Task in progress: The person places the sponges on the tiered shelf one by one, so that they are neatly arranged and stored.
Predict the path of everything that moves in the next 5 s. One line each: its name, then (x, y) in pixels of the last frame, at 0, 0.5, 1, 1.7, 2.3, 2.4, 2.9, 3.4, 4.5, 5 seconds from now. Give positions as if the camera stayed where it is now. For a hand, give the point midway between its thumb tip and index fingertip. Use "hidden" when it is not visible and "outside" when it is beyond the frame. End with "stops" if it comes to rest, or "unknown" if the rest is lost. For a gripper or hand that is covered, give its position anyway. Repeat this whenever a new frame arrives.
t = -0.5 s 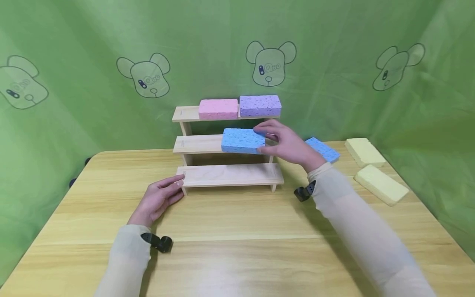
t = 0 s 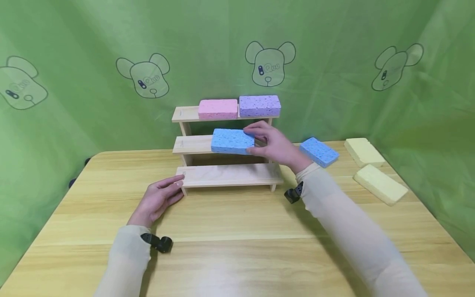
blue sponge: (233, 140) (222, 140) (214, 142) stops
right hand: (256, 140) (246, 140) (237, 140) (255, 139) (278, 141) (283, 141) (303, 145) (322, 150) (341, 155) (336, 156)

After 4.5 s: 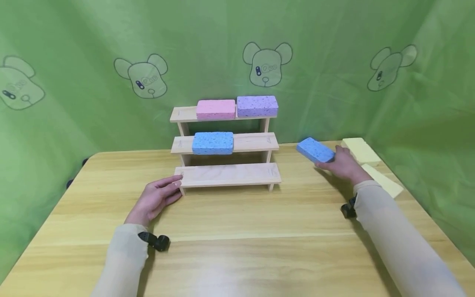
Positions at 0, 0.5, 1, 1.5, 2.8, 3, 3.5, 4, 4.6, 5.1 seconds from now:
blue sponge: (316, 152) (316, 152) (317, 154) (320, 156) (316, 157) (315, 156) (311, 153) (308, 150) (298, 145) (289, 141)
right hand: (338, 155) (333, 155) (336, 156) (340, 157) (339, 157) (338, 156) (335, 154) (332, 150) (322, 145) (312, 141)

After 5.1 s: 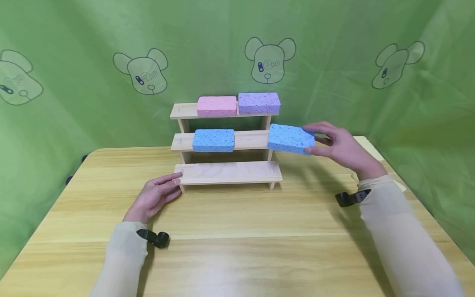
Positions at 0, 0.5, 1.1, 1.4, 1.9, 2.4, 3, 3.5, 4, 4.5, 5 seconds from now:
blue sponge: (291, 139) (281, 140) (270, 139) (264, 139) (259, 138) stops
right hand: (315, 140) (304, 140) (292, 139) (288, 138) (282, 137) (286, 132) (304, 138) (317, 146) (333, 155) (355, 167) (385, 172)

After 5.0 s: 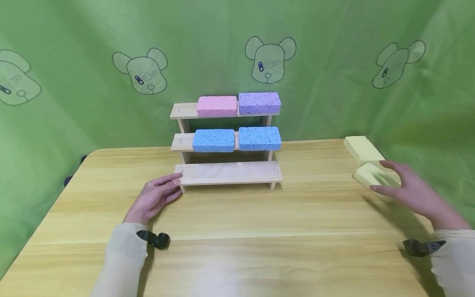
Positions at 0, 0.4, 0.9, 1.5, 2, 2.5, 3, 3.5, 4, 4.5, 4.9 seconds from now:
yellow sponge: (376, 178) (376, 178) (379, 182) (375, 181) (363, 176) (355, 173) (340, 172) (326, 171) (318, 169) (307, 172) (298, 174)
right hand: (386, 172) (397, 181) (400, 187) (397, 184) (385, 178) (378, 175) (364, 174) (350, 173) (340, 171) (331, 173) (324, 176)

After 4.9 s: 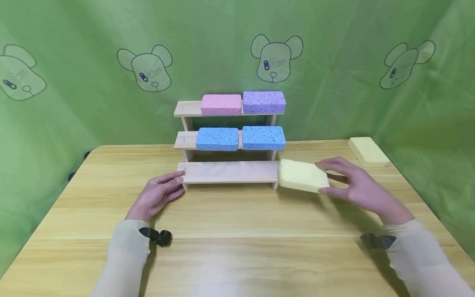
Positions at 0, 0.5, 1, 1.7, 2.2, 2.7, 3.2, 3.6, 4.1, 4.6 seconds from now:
yellow sponge: (304, 176) (288, 174) (273, 172) (254, 173) (240, 174) (230, 173) (223, 169) (217, 170) stops
right hand: (328, 177) (312, 175) (297, 173) (277, 172) (264, 173) (255, 172) (248, 169) (242, 169) (244, 168) (261, 168)

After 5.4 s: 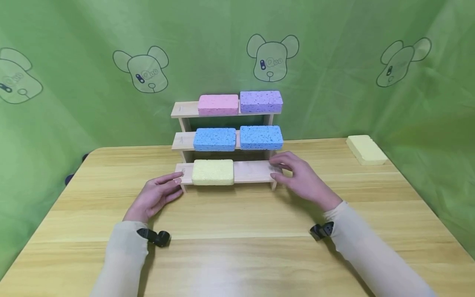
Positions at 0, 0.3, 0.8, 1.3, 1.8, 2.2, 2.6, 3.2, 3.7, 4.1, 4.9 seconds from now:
right hand: (281, 168) (288, 167) (302, 164) (321, 163) (344, 158) (363, 153) (379, 150) (384, 150) (384, 154) (383, 154) (379, 154)

